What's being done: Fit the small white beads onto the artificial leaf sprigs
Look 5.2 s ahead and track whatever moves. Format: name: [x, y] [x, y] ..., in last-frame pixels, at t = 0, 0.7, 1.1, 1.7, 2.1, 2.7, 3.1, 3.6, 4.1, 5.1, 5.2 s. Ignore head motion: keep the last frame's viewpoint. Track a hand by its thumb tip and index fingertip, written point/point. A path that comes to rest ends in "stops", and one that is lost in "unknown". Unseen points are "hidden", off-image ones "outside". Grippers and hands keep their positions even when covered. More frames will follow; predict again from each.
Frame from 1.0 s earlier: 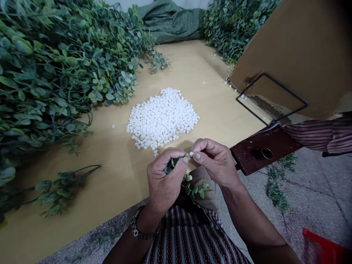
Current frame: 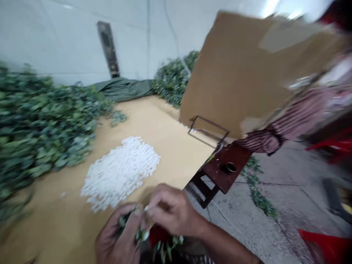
green artificial leaf sprig: hidden [144, 239] [149, 233] [151, 230] [151, 229] [149, 225] [149, 225] [149, 227] [152, 228] stops
small white bead: [146, 208] [149, 203] [152, 204] [152, 202] [151, 202] [150, 202] [148, 203] [146, 204] [149, 203] [152, 201] [149, 203]
right hand: [147, 212]/[151, 217] [150, 204]/[151, 207] [152, 204]/[155, 206] [152, 203]/[157, 205] [152, 203]/[155, 206] [151, 203]/[152, 208] [152, 205]/[151, 210] [150, 207]/[146, 214] [154, 205]/[150, 212] stops

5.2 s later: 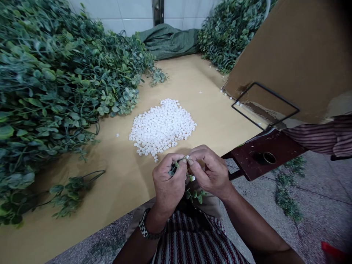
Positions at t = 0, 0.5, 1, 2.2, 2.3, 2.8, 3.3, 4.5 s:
green artificial leaf sprig: [189, 178] [187, 181] [184, 208] [208, 178] [225, 189] [185, 182] hidden hidden
green artificial leaf sprig: [70, 194] [70, 194] [70, 194] [70, 194] [70, 194] [70, 194] [67, 198] [150, 161]
small white bead: [188, 157] [187, 156] [188, 169] [197, 158] [225, 181] hidden hidden hidden
left hand: [183, 159]/[187, 163] [186, 158]/[185, 160] [191, 170]/[186, 172] [203, 166]/[204, 167] [227, 189]/[229, 186] [178, 215]/[185, 203] [50, 222]/[63, 212] [161, 165]/[159, 156]
right hand: [193, 160]/[190, 163] [211, 156]/[205, 154] unknown

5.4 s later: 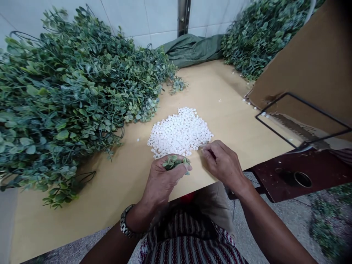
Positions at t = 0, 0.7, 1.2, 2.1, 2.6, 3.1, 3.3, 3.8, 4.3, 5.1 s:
green artificial leaf sprig: [176, 163] [193, 167] [193, 167] [197, 169] [199, 171] [199, 171] [200, 171] [201, 168] [204, 171] [205, 173]
left hand: [189, 165]/[188, 167] [208, 173]/[211, 179] [205, 173]/[207, 178] [206, 174]/[206, 184] [204, 173]/[204, 184] [206, 171]/[207, 182] [207, 170]/[208, 181] [207, 174]/[210, 171] [212, 172]/[206, 172] [208, 168]/[207, 179]
right hand: [206, 150]/[204, 154] [210, 165]/[211, 167] [211, 169]/[212, 170] [213, 172]/[214, 175] [211, 173]/[212, 175] [211, 172]/[211, 174] [212, 172]/[211, 174] [213, 172]/[210, 171] [214, 172]/[214, 170] [213, 165]/[211, 162]

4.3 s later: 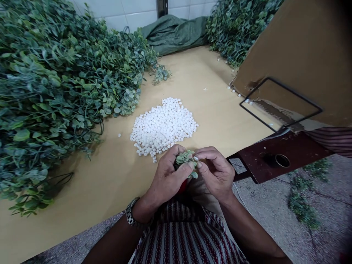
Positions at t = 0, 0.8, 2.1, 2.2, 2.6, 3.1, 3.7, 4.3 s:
left hand: [193, 162]/[187, 163] [190, 159]/[189, 170] [184, 158]/[186, 163] [185, 159]/[188, 164] [189, 161]/[191, 165] [188, 161]/[191, 167] [186, 160]/[191, 164] [188, 158]/[192, 163]
right hand: [197, 162]/[195, 160] [193, 156]/[190, 153] [196, 150]/[198, 154] [195, 155]/[197, 157] [199, 157]/[200, 158] [198, 158]/[199, 160] [197, 157]/[196, 158] [196, 158]/[195, 159]

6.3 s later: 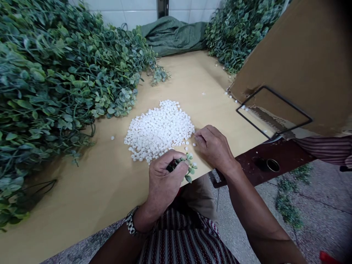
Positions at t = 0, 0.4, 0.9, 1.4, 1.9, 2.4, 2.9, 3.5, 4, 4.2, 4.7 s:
green artificial leaf sprig: [186, 166] [189, 167] [193, 170] [193, 170] [192, 170] [194, 169] [194, 166] stops
small white bead: hidden [202, 151] [204, 160] [204, 163] [203, 165] [208, 162] [204, 159] [203, 159] stops
left hand: [185, 163]/[188, 167] [191, 163]/[195, 168] [194, 164]/[200, 172] [193, 166]/[200, 173] [193, 166]/[201, 174] [197, 166]/[202, 173] [194, 163]/[198, 169] stops
right hand: [200, 137]/[196, 142] [202, 150]/[203, 152] [204, 161]/[206, 162] [205, 164]/[206, 165] [205, 166]/[207, 167] [210, 163]/[211, 162] [206, 157]/[206, 159] [204, 158]/[206, 161] [204, 162]/[206, 163] [203, 162]/[204, 164] [201, 163]/[201, 165]

